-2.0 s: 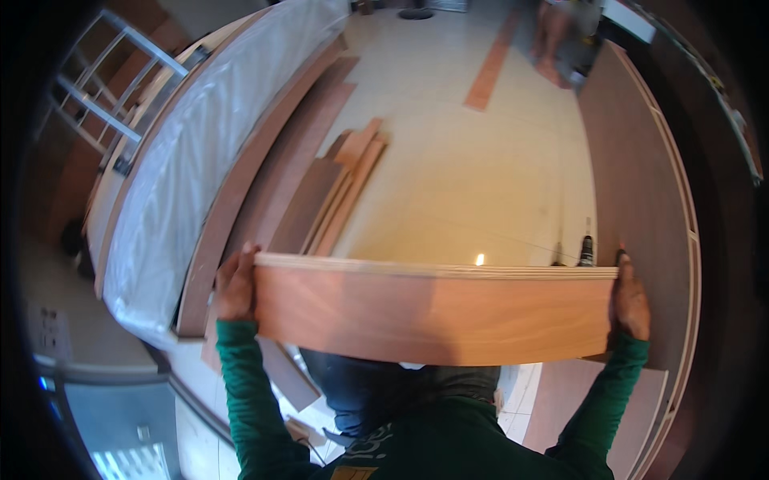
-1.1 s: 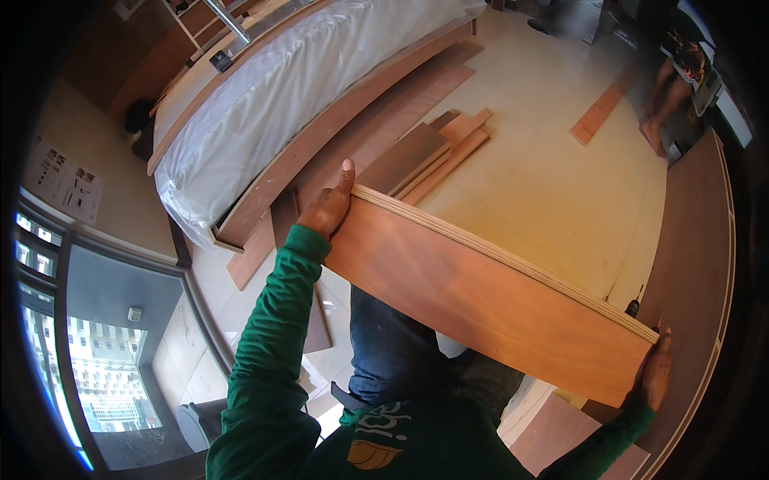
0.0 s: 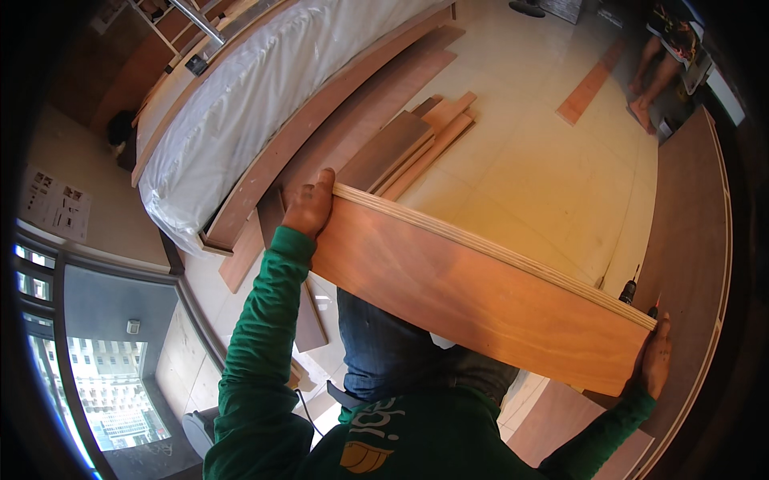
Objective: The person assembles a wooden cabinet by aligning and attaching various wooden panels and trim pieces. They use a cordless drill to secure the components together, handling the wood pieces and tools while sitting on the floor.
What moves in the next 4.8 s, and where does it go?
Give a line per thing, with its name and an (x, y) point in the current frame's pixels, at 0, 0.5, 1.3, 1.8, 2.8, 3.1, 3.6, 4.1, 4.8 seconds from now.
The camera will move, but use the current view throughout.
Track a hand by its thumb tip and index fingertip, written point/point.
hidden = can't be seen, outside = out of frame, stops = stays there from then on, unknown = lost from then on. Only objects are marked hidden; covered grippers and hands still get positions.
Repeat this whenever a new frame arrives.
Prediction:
large rectangular plywood panel: (500, 247) (500, 246) (513, 245) (538, 175) (497, 258) (491, 260) (529, 218) (485, 270) (484, 291)
short plank with one light and one dark face: (478, 295) (479, 294) (494, 296) (525, 225) (528, 218) (523, 221) (510, 256) (466, 314) (461, 331)
left hand: (325, 187)/(327, 173) (326, 187)/(328, 179) (320, 163)/(322, 170) (345, 102)/(339, 116) (362, 150)/(368, 146) (367, 147)/(370, 137) (350, 156)/(352, 168) (323, 202)/(328, 216) (328, 222)/(337, 248)
right hand: (669, 316)/(650, 320) (669, 316)/(651, 319) (662, 316)/(656, 315) (669, 244)/(661, 252) (684, 254)/(675, 260) (684, 262)/(674, 270) (682, 292)/(669, 297) (661, 343)/(648, 350) (659, 365)/(651, 370)

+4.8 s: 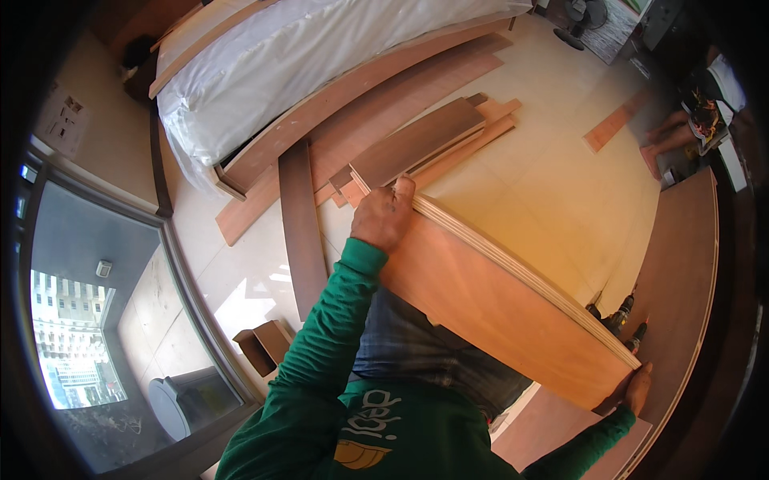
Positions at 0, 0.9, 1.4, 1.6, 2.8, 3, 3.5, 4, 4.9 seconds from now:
large rectangular plywood panel: (531, 274) (507, 248) (512, 246) (514, 247) (532, 268) (534, 271) (557, 227) (523, 201) (539, 263)
short plank with one light and one dark face: (505, 310) (552, 220) (557, 218) (560, 217) (509, 305) (509, 309) (531, 264) (531, 282) (537, 319)
left hand: (406, 176)/(395, 208) (453, 105)/(451, 105) (451, 100)/(452, 99) (457, 93)/(452, 97) (398, 171)/(386, 191) (400, 175)/(387, 201) (428, 127)/(400, 146) (416, 193)/(424, 216) (395, 186)/(390, 138)
right hand: (651, 362)/(640, 368) (673, 284)/(665, 292) (673, 279)/(666, 286) (672, 279)/(666, 286) (646, 340)/(633, 340) (646, 346)/(636, 342) (661, 303)/(650, 310) (668, 281)/(662, 291) (676, 316)/(666, 325)

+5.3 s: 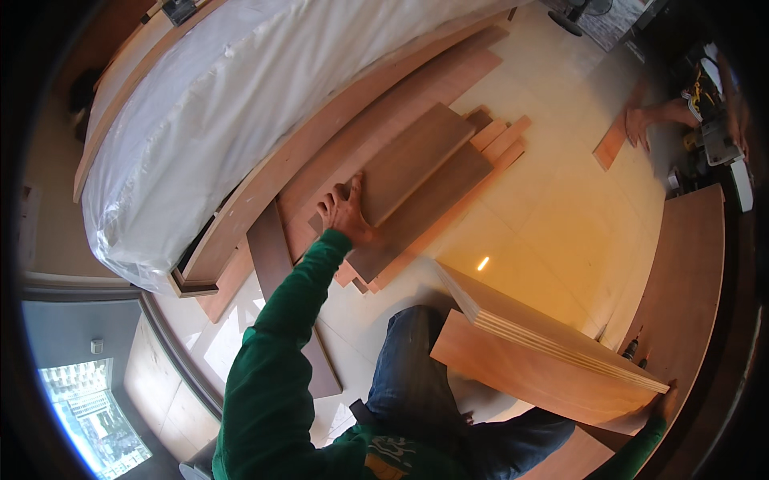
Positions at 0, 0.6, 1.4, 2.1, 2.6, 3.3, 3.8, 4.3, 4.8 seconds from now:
large rectangular plywood panel: (541, 326) (544, 368) (541, 359) (539, 369) (529, 357) (526, 348) (529, 332) stops
short plank with one light and one dark face: (541, 378) (463, 368) (625, 425) (629, 432) (622, 423) (594, 406) (578, 394) (573, 389) (570, 387)
short dark brown board: (402, 164) (357, 137) (364, 155) stops
short dark brown board: (423, 210) (423, 210) (391, 166) (358, 140) (347, 142) stops
long narrow light wood strip: (505, 140) (505, 140) (505, 140) (505, 140) (505, 140) (451, 205) stops
left hand: (371, 233)/(357, 174) (362, 186)/(325, 150) (355, 239)/(337, 185) (338, 189)/(313, 158) (405, 261)/(418, 224) (405, 264)/(404, 229) (405, 263)/(405, 235) (404, 261)/(402, 232) (396, 266)/(392, 239)
right hand: (677, 381)/(668, 380) (681, 393)/(672, 394) (679, 389)/(670, 388) (685, 392)/(675, 394) (678, 386)/(672, 387) (678, 383)/(674, 382) (677, 381)/(673, 381) stops

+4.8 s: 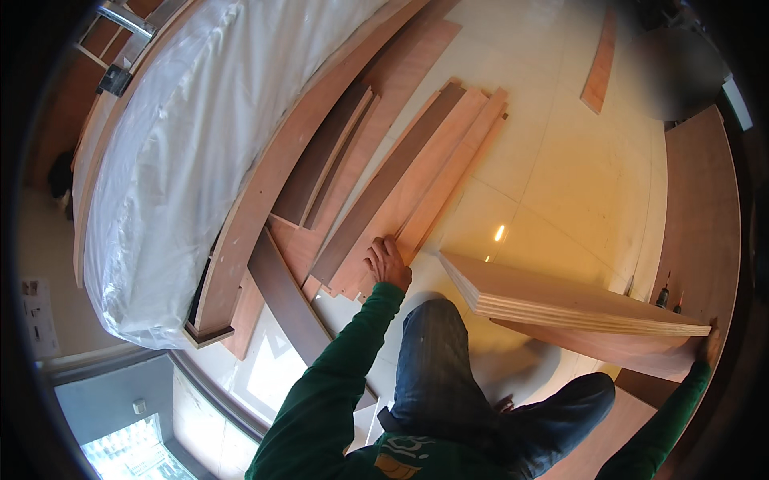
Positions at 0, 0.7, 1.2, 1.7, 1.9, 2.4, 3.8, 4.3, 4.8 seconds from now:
large rectangular plywood panel: (559, 298) (554, 309) (553, 309) (557, 316) (553, 313) (554, 310) (553, 370) (515, 389) (544, 375)
short plank with one light and one dark face: (607, 348) (642, 368) (642, 367) (655, 376) (652, 371) (648, 368) (627, 379) (607, 367) (603, 309)
long narrow light wood strip: (442, 188) (434, 197) (434, 197) (434, 197) (434, 197) (438, 190) (472, 131) stops
long light wood plank: (406, 188) (408, 187) (412, 179) (398, 165) (391, 169) (440, 148) stops
left hand: (401, 264)/(390, 238) (396, 251)/(371, 223) (377, 235)/(360, 210) (350, 208)/(348, 213) (342, 208)/(336, 213) (417, 257)/(400, 213) (449, 357)/(471, 344) (459, 423)/(458, 417) (484, 442)/(487, 389)
right hand: (716, 320)/(712, 319) (714, 329)/(709, 328) (712, 332)/(706, 328) (716, 337)/(711, 332) (713, 330)/(708, 328) (714, 327)/(709, 326) (677, 361)/(665, 363) (698, 338)/(687, 351) (627, 270)/(626, 277)

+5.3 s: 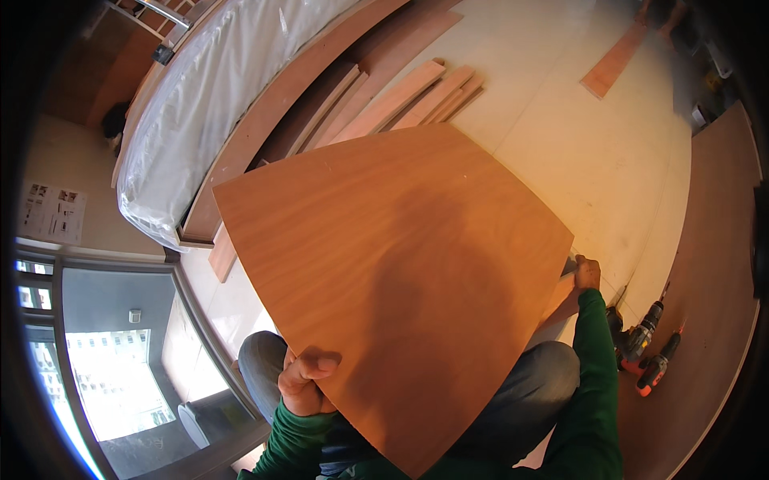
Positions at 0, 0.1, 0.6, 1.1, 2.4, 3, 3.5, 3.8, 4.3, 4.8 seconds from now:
large rectangular plywood panel: (396, 270) (401, 270) (403, 278) (426, 273) (410, 198) stops
short plank with one light and one dark face: (559, 300) (555, 308) (560, 305) (567, 303) (567, 303) (479, 336) (464, 309) (449, 302) (464, 276) (469, 276)
left hand: (322, 370)/(333, 312) (325, 372)/(335, 318) (346, 373)/(355, 331) (345, 349)/(354, 337) (325, 253)/(338, 265) (322, 241)/(334, 260) (313, 248)/(322, 262) (320, 247)/(329, 259) stops
right hand: (580, 255)/(580, 269) (581, 260)/(581, 274) (588, 265)/(596, 266) (540, 282)/(530, 271) (502, 236)/(510, 234) (497, 344)/(485, 307) (479, 303)/(469, 296) (473, 276)/(460, 270) (483, 264)/(486, 240) (490, 270)/(497, 245)

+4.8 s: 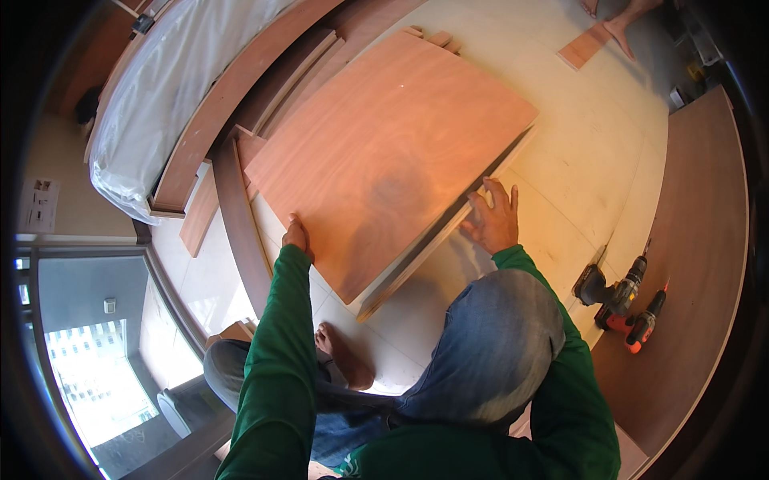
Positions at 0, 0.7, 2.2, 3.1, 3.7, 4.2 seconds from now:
large rectangular plywood panel: (387, 154) (386, 153) (491, 184) (492, 171) (467, 152) (481, 165)
short plank with one light and one dark face: (447, 224) (464, 244) hidden (369, 282) stops
left hand: (293, 213)/(304, 223) (289, 217)/(305, 229) (378, 275)/(405, 290) (319, 137)/(302, 111) (325, 139)/(303, 112) (331, 137)/(307, 112)
right hand: (467, 225)/(473, 198) (480, 244)/(477, 211) (573, 77)/(565, 91) (579, 41)/(574, 58) (540, 20)/(542, 40) (573, 42)/(571, 59)

